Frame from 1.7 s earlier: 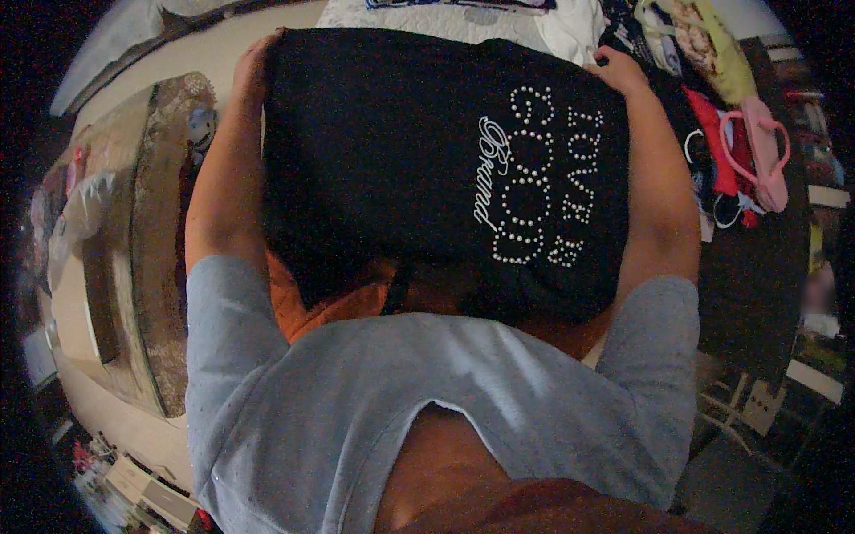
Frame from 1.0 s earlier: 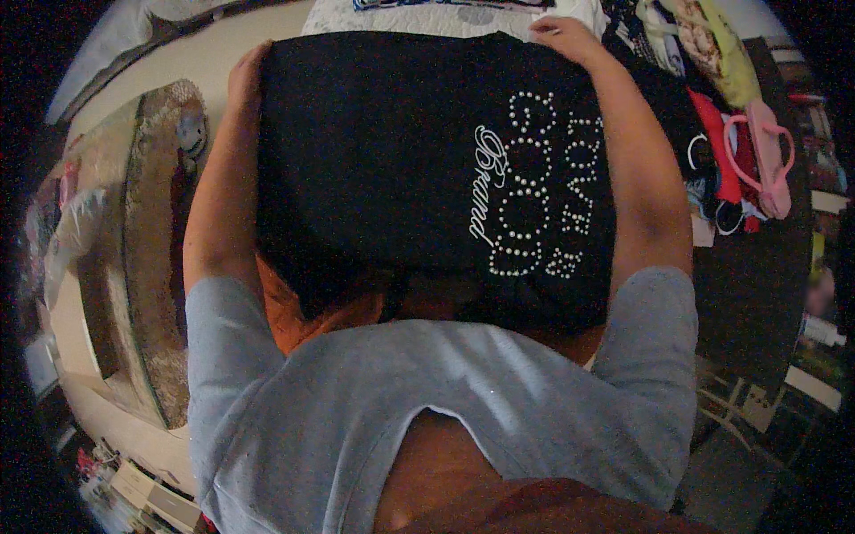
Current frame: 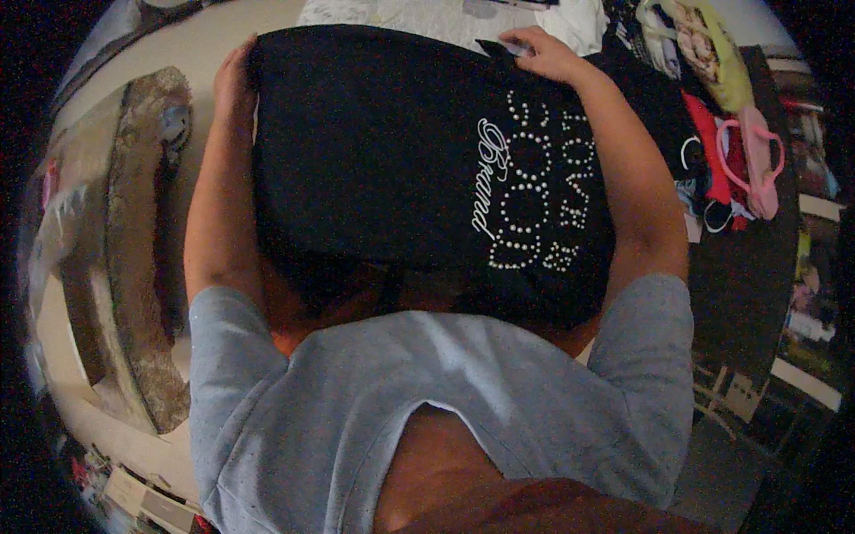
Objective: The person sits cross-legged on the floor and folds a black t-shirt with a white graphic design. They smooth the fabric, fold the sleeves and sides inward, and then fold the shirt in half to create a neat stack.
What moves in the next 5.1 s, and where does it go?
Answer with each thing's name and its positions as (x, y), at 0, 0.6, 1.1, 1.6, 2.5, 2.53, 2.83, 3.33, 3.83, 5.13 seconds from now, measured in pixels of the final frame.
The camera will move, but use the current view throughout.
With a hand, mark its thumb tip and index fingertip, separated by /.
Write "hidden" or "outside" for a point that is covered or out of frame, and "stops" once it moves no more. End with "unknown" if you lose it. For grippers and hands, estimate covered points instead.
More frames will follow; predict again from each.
black t-shirt with white lettering: (438, 160) (439, 151) (439, 156) (443, 159) (442, 157) (441, 154) (446, 154) (441, 154) (439, 174) (422, 192)
left hand: (252, 42)/(262, 44) (255, 41)/(264, 46) (317, 29)/(315, 22) (458, 41)/(458, 33) (475, 33)/(467, 27) (472, 33)/(462, 28) (469, 33)/(462, 26) (494, 169)/(505, 135) (262, 108)/(258, 88) (335, 191)/(326, 163)
right hand: (517, 50)/(508, 35) (571, 1)/(577, 3) (457, 51)/(450, 42) (614, 72)/(626, 78) (623, 78)/(626, 86) (624, 79)/(628, 88) (589, 90)/(600, 73) (560, 130)/(575, 106) (550, 122)/(566, 96) (419, 179)/(419, 145)

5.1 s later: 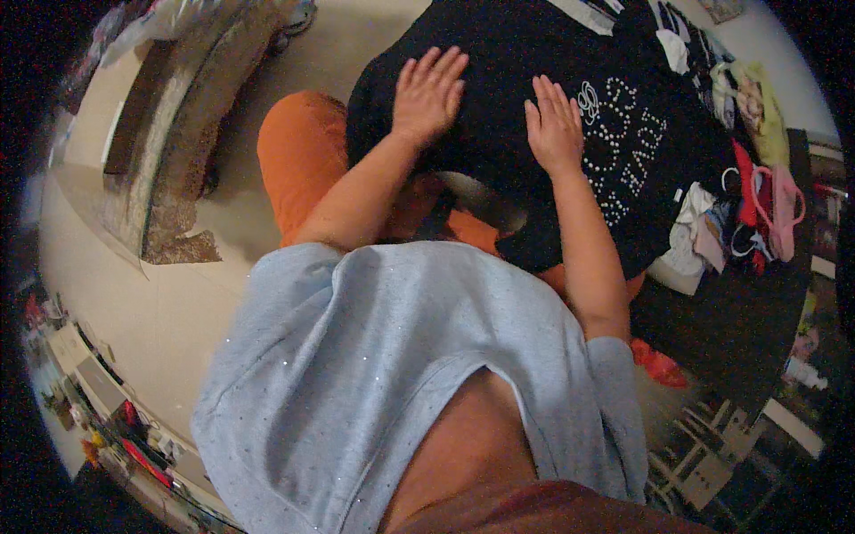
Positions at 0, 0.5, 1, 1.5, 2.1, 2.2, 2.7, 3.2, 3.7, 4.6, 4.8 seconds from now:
black t-shirt with white lettering: (528, 113) (532, 117) (526, 111) (528, 111) (573, 117) (574, 115) (573, 142) (570, 146) (568, 131) (661, 82) (654, 116)
left hand: (459, 82)/(463, 58) (436, 70)/(434, 55) (440, 81)/(440, 65) (415, 55)/(410, 56) (442, 78)/(438, 52) (404, 70)/(393, 63) (370, 117)/(364, 107) (338, 104)/(341, 94) (321, 102)/(312, 91) unknown

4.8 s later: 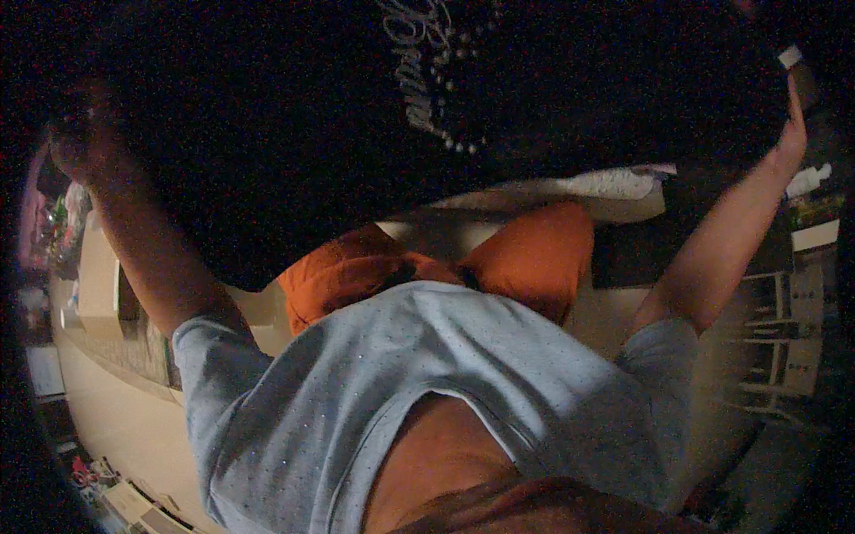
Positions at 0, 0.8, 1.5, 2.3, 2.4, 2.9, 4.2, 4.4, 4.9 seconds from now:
black t-shirt with white lettering: (401, 93) (435, 104) (431, 103) (442, 111) (443, 105) (443, 105) (438, 117) (434, 94) (430, 91)
right hand: (781, 78)/(763, 62) (581, 130)/(587, 125) (562, 181)/(568, 181) (583, 148)/(601, 139) (575, 172)/(590, 169) (544, 198)/(555, 192) (505, 3)/(502, 7) (463, 24)/(463, 20) (483, 55)/(491, 38)

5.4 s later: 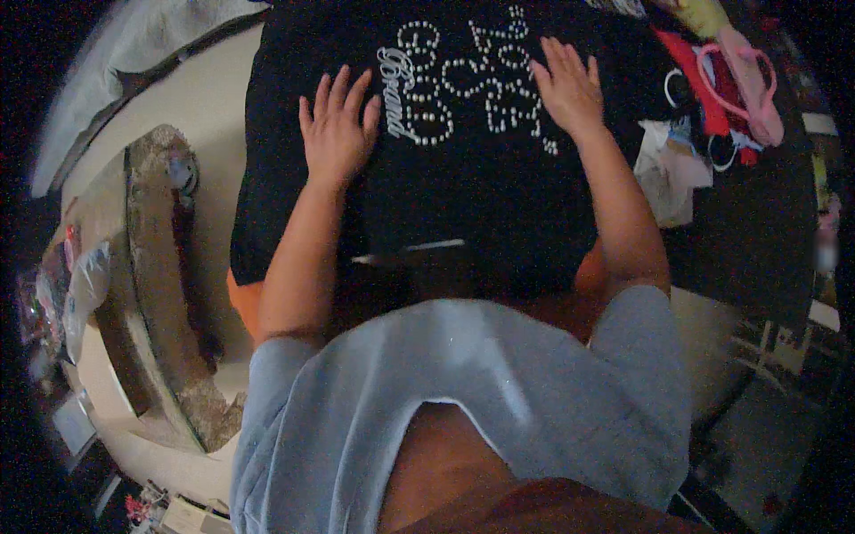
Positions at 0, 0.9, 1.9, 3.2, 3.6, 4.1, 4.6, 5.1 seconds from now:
black t-shirt with white lettering: (427, 113) (437, 159) (449, 144) (432, 80) (425, 82) (438, 66) (521, 80) (502, 72)
left hand: (376, 101)/(366, 71) (228, 211)/(221, 192) (213, 225)/(222, 204) (237, 148)/(247, 152) (223, 155)/(236, 161) (226, 131)/(223, 130) (475, 91)/(501, 66) (434, 16)/(434, 23)
right hand: (538, 64)/(551, 36) (569, 230)/(590, 212) (606, 221)/(603, 211) (613, 103)/(613, 101) (619, 109)/(616, 108) (591, 83)/(595, 81) (658, 136)/(663, 126) (614, 110)/(617, 98)

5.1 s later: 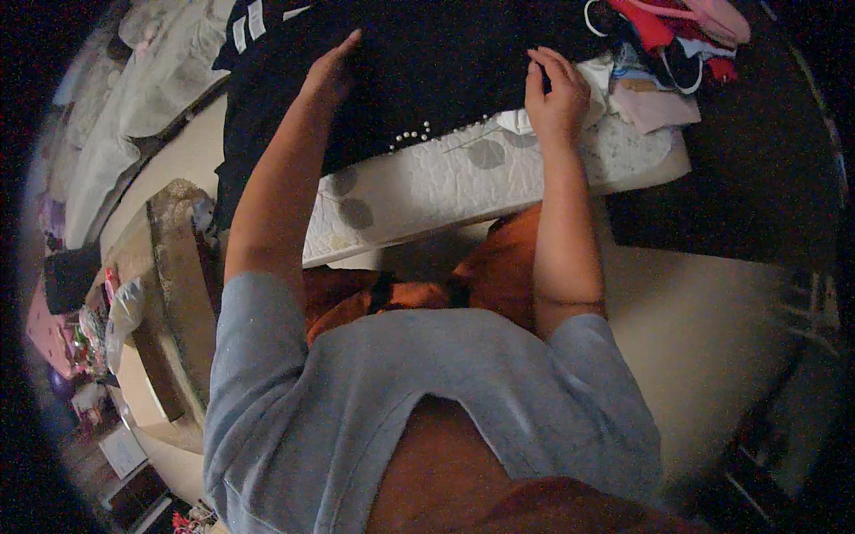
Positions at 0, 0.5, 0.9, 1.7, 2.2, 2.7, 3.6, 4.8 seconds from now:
black t-shirt with white lettering: (398, 69) (406, 64) (365, 82) (381, 83) (378, 80) (373, 71) (374, 78) (384, 75)
left hand: (355, 40)/(364, 45) (353, 39)/(360, 37) (360, 30)/(356, 26) (334, 105)/(329, 81) (333, 74)/(327, 54) (389, 99)/(376, 69) (345, 86)/(334, 61) (362, 49)/(350, 33)
right hand: (533, 65)/(531, 52) (529, 68)/(529, 56) (446, 91)/(437, 75) (484, 72)/(469, 55) (483, 71)/(473, 55) (483, 73)/(486, 48) (462, 74)/(461, 44) (448, 11)/outside

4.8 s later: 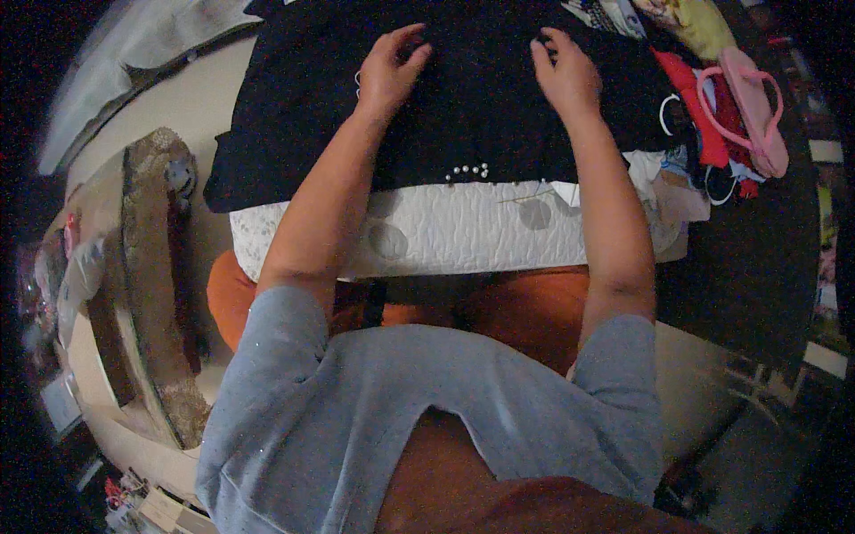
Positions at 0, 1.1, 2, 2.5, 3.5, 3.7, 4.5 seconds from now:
black t-shirt with white lettering: (441, 87) (435, 94) (436, 97) (438, 96) (427, 95) (422, 97) (407, 87)
left hand: (429, 50)/(421, 27) (486, 119)/(507, 103) (427, 60)/(424, 37) (410, 83)/(433, 71) (473, 105)/(488, 82) (473, 103)/(485, 80) (470, 97)/(480, 72)
right hand: (534, 46)/(541, 32) (507, 60)/(501, 47) (547, 57)/(532, 38) (550, 114)/(528, 96) outside outside (503, 0)/outside

